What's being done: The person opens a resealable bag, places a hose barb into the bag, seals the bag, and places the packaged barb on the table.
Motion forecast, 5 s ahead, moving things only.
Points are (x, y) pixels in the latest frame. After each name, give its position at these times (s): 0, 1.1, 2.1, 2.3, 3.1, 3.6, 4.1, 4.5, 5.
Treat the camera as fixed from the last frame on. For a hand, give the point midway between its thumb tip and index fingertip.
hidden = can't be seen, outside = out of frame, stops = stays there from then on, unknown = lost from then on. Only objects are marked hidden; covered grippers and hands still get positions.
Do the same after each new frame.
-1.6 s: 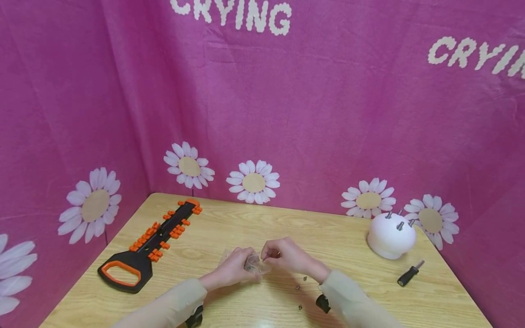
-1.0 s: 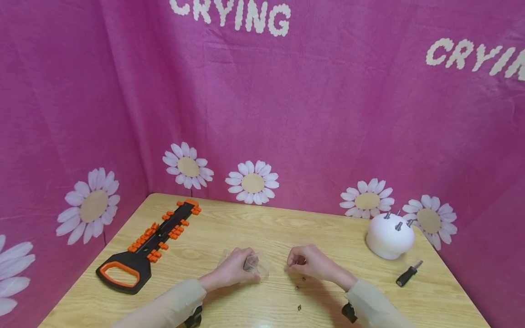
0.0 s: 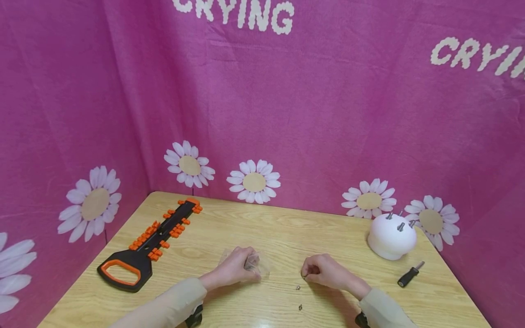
small metal hose barb: (304, 277) (265, 261) hidden hidden hidden hidden hidden hidden hidden
small metal hose barb: (299, 287) (299, 287) (299, 287) (298, 287) (285, 269) (268, 259) hidden hidden hidden
right hand: (306, 272) (271, 254) (298, 277) (299, 280) (288, 265) (273, 254) (271, 257) (287, 273) (301, 295)

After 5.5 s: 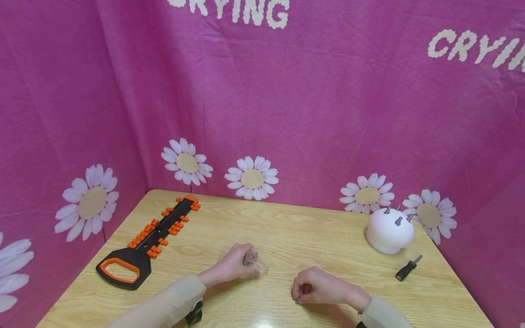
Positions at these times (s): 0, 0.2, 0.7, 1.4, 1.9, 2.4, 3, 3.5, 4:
small metal hose barb: (298, 302) (297, 301) (294, 298) (277, 261) (260, 258) hidden hidden hidden hidden
left hand: (262, 262) (262, 262) (262, 261) (262, 262) (263, 261) (262, 260) (263, 259) (265, 257) (260, 249)
right hand: (299, 293) (298, 293) (296, 290) (281, 257) (265, 253) (273, 254) (272, 260) (272, 258) (274, 256)

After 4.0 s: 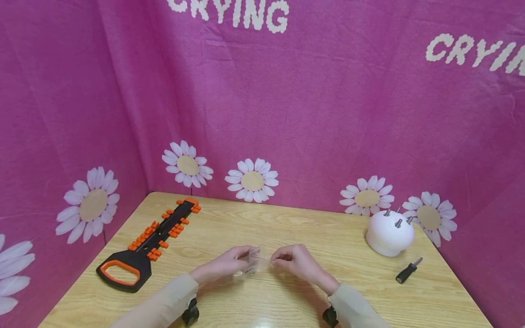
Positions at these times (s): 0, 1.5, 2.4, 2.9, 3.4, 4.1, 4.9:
clear resealable plastic bag: (251, 263) (246, 268) (259, 262) (266, 260) stops
left hand: (260, 251) (260, 236) stops
right hand: (274, 258) (272, 261) (283, 239) stops

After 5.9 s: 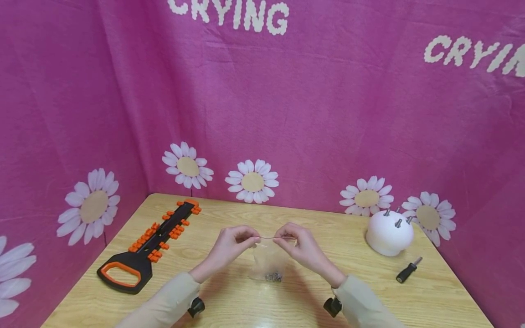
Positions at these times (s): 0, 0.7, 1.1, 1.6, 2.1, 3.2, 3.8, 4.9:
clear resealable plastic bag: (268, 260) (268, 260) (269, 260) (268, 261) (267, 261) (264, 260) (261, 259) (242, 267)
left hand: (264, 236) (264, 236) (265, 237) (265, 236) (263, 237) (256, 236) (254, 237) (237, 235)
right hand: (277, 237) (269, 238) (269, 238) (274, 238) (281, 240) (283, 239) (281, 240) (262, 240)

